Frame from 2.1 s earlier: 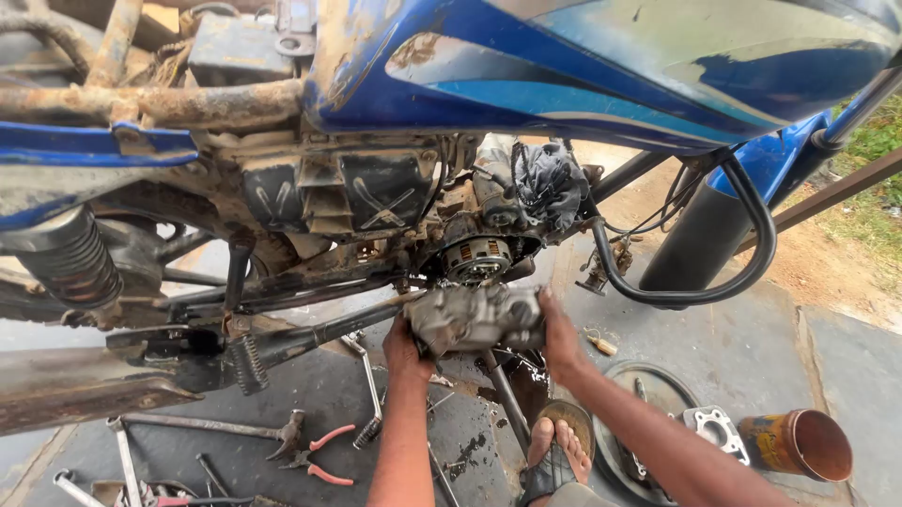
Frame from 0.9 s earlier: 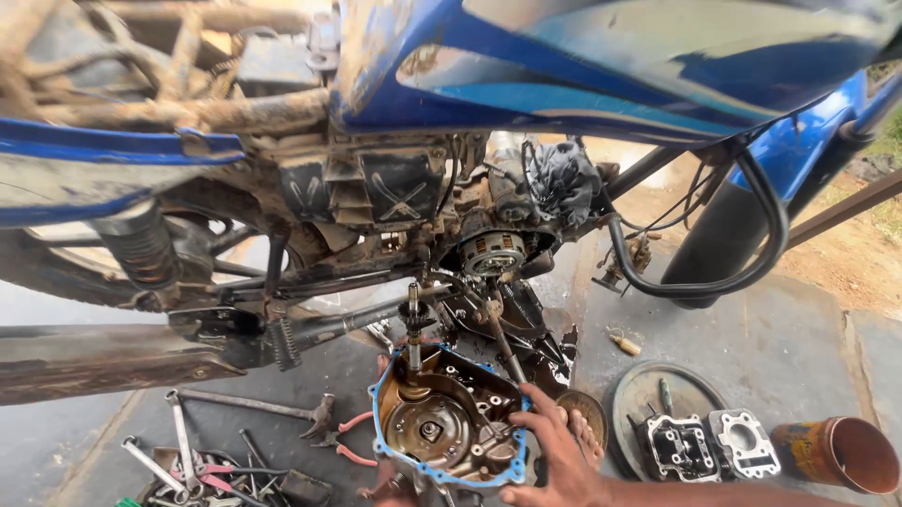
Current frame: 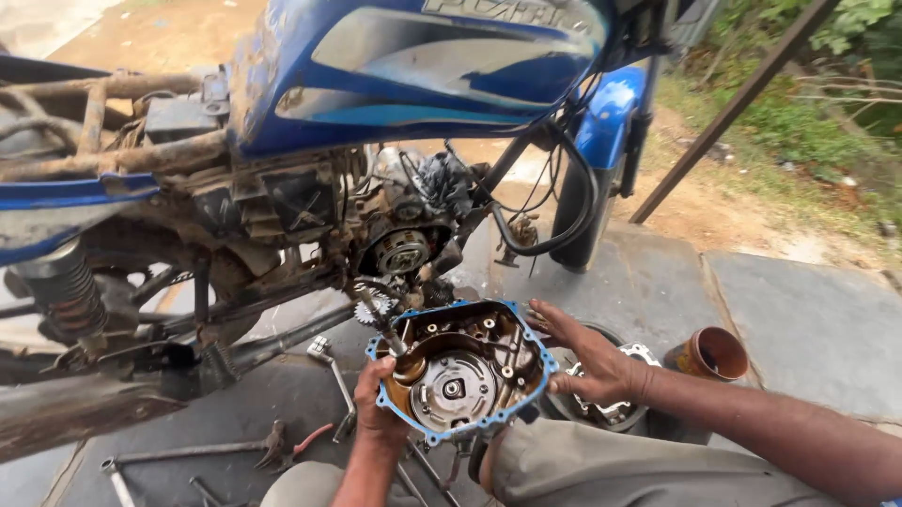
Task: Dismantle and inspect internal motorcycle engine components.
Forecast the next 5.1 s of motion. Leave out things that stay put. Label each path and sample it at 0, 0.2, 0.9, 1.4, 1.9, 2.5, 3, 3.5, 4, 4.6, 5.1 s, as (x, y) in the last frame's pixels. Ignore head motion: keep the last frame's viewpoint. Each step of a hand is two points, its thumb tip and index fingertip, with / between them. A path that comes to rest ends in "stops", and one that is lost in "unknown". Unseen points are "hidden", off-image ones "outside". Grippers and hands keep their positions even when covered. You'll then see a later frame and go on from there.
engine clutch cover with blue gasket: (458, 372) (459, 351) (469, 365) (576, 361) (704, 372) (754, 422) (797, 452) (790, 465) (766, 465) (750, 465) (741, 465)
kick-start shaft with gear: (381, 318) (376, 309) (401, 324) (505, 304) (655, 297) (704, 352) (763, 383) (743, 391) (766, 376) (791, 350) (731, 360)
left hand: (389, 359)/(416, 343) (387, 352)/(409, 329) (399, 363)/(409, 344) (506, 340)/(515, 323) (644, 326)/(644, 322) (697, 375)/(698, 362) (756, 394)/(744, 384) (809, 394)/(806, 333) (794, 402)/(776, 375) (824, 368)/(797, 349) (742, 349)/(729, 340)
right hand: (551, 393)/(537, 301) (553, 368)/(559, 296) (551, 336)/(524, 345) (707, 366)/(654, 344) (869, 423)/(784, 396) (896, 482)/(825, 454) outside/(838, 485) outside/(827, 494) outside/(805, 494) outside/(784, 500) outside

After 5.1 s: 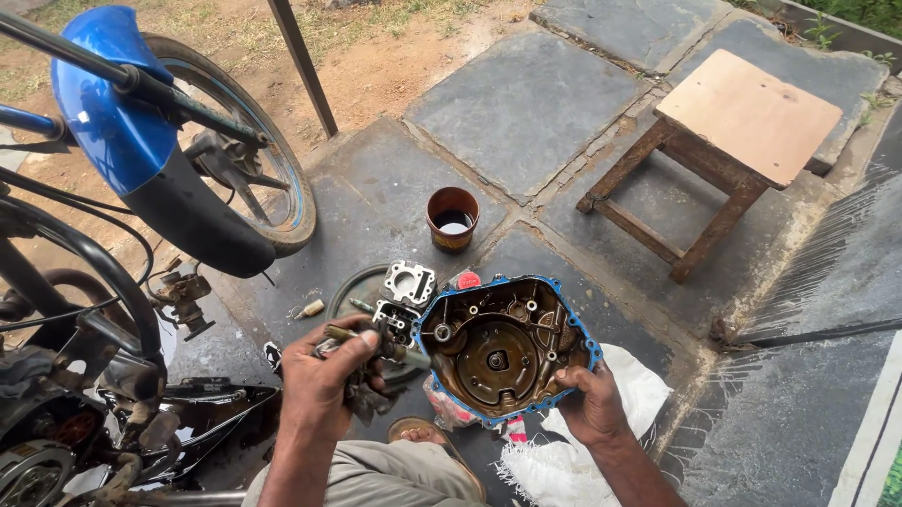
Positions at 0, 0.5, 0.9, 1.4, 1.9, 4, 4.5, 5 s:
engine clutch cover with blue gasket: (506, 349) (500, 357) (494, 357) (491, 359) (491, 354) (519, 284) stops
kick-start shaft with gear: (372, 345) (429, 384) (421, 383) (430, 398) (429, 392) (325, 351) stops
small dark greasy rag: (366, 397) (416, 426) (408, 427) (410, 442) (408, 429) hidden (335, 385) (325, 387)
left hand: (366, 332)/(367, 316) (428, 362)/(425, 341) (410, 364)/(415, 344) (422, 377)/(428, 359) (413, 369)/(425, 348) (276, 356)/(305, 335) (289, 354)/(311, 340) (283, 353)/(310, 341)
right hand: (573, 370)/(569, 357) (559, 380)/(567, 321) (553, 375)/(555, 317) (550, 374)/(556, 316) (551, 368)/(549, 315) (494, 271)/(493, 262) (498, 276)/(501, 270) (509, 252)/(515, 245)

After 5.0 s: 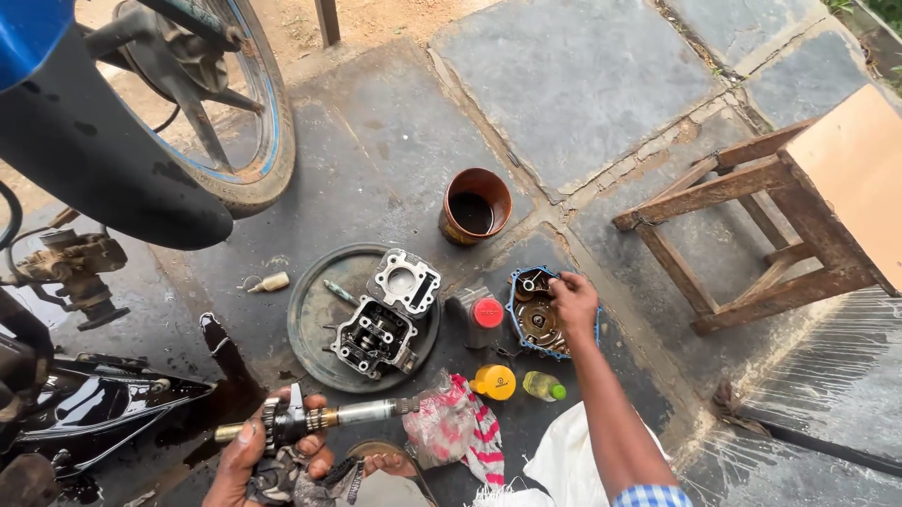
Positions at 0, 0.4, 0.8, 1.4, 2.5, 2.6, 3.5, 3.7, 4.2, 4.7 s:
kick-start shaft with gear: (313, 418) (329, 452) outside outside (542, 333) (526, 329) hidden hidden hidden hidden
small dark greasy rag: (299, 482) outside outside outside hidden hidden outside outside outside hidden
left hand: (242, 421)/(284, 393) (251, 453)/(294, 413) outside/(258, 478) outside unknown
right hand: (550, 282)/(558, 274) (441, 462)/(438, 420) outside/(359, 504) outside (562, 337)/(560, 335) (548, 342)/(546, 337) outside outside outside outside

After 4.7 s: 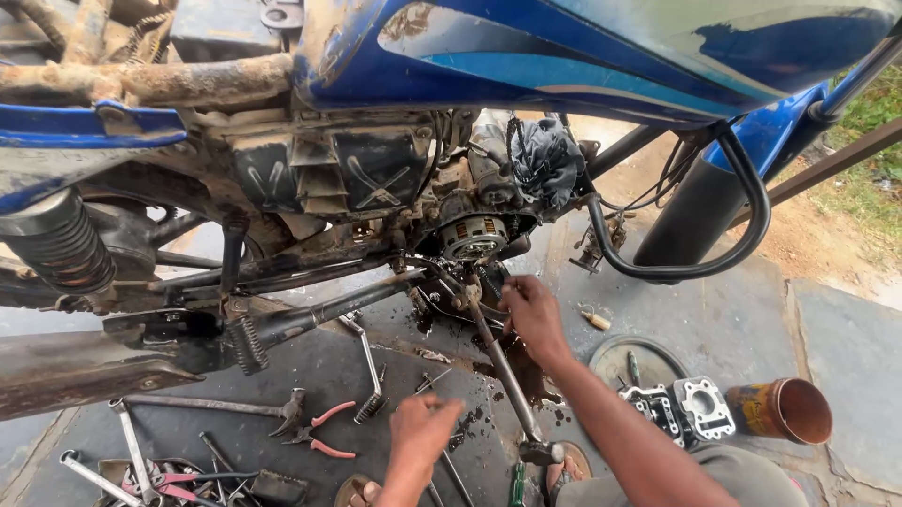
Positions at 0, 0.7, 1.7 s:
left hand: (450, 407)/(446, 398) (345, 466)/(334, 460) (409, 431)/(394, 406)
right hand: (507, 290)/(507, 283) (520, 261)/(518, 256) (521, 251)/(519, 245)

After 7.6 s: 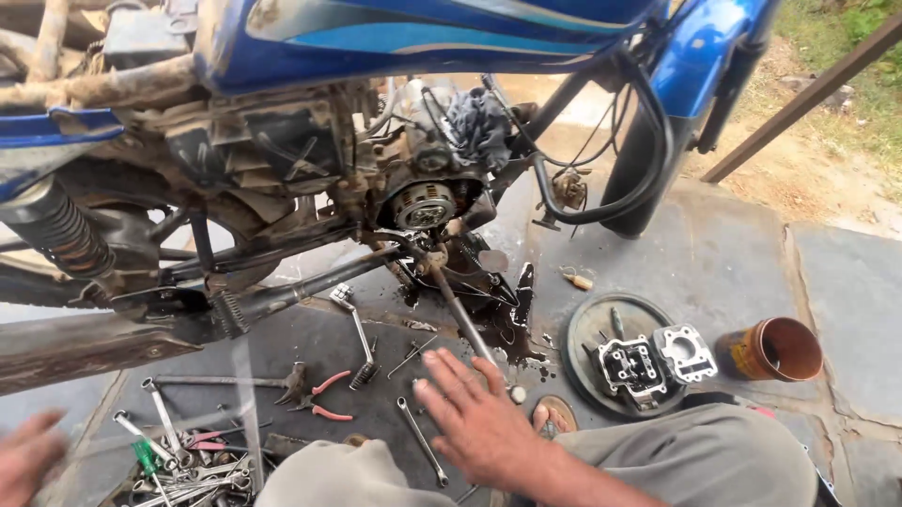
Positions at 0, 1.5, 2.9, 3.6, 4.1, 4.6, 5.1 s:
T-handle socket wrench: hidden (466, 288) (452, 275) (447, 272) (447, 266) (443, 270) (440, 269)
right hand: (440, 441)/(424, 388) (474, 303)/(464, 294) (455, 303)/(455, 286) (453, 306)/(455, 281) (450, 302)/(458, 277) (433, 297)/(454, 277) (450, 318)/(458, 279)

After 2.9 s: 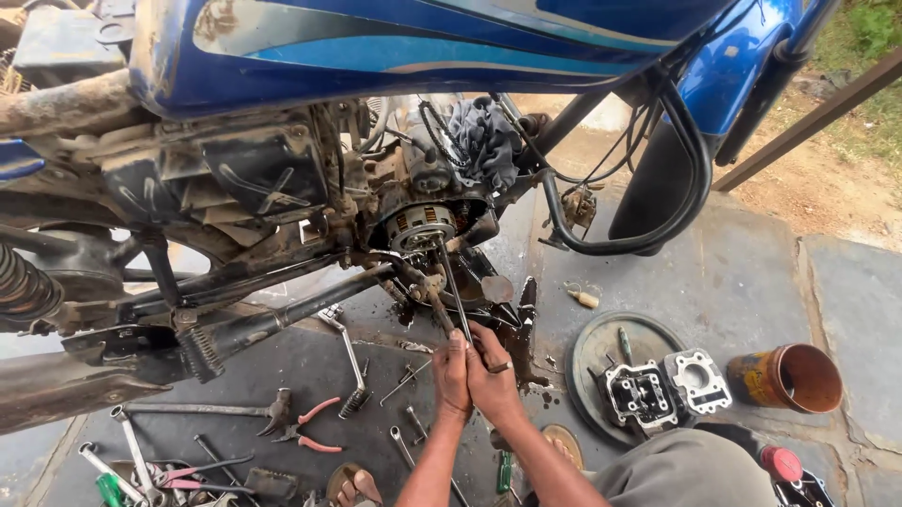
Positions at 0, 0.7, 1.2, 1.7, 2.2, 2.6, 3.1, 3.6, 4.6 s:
T-handle socket wrench: (461, 310) (456, 308) (456, 301) (451, 303) (447, 299) (442, 301) (440, 303) (442, 322) (437, 293)
left hand: (453, 334)/(477, 352) (452, 330)/(484, 338) (441, 330)/(476, 324) (430, 343)/(464, 343) (442, 337)/(468, 335) (428, 336)/(473, 326) (443, 344)/(477, 342) (436, 354)/(459, 350) (447, 331)/(475, 341)
right hand: (464, 344)/(465, 323) (462, 352)/(464, 322) (458, 347)/(468, 316) (438, 344)/(464, 318) (458, 362)/(468, 317) (442, 367)/(460, 314) (414, 373)/(417, 332) (400, 411)/(408, 402) (452, 373)/(436, 351)

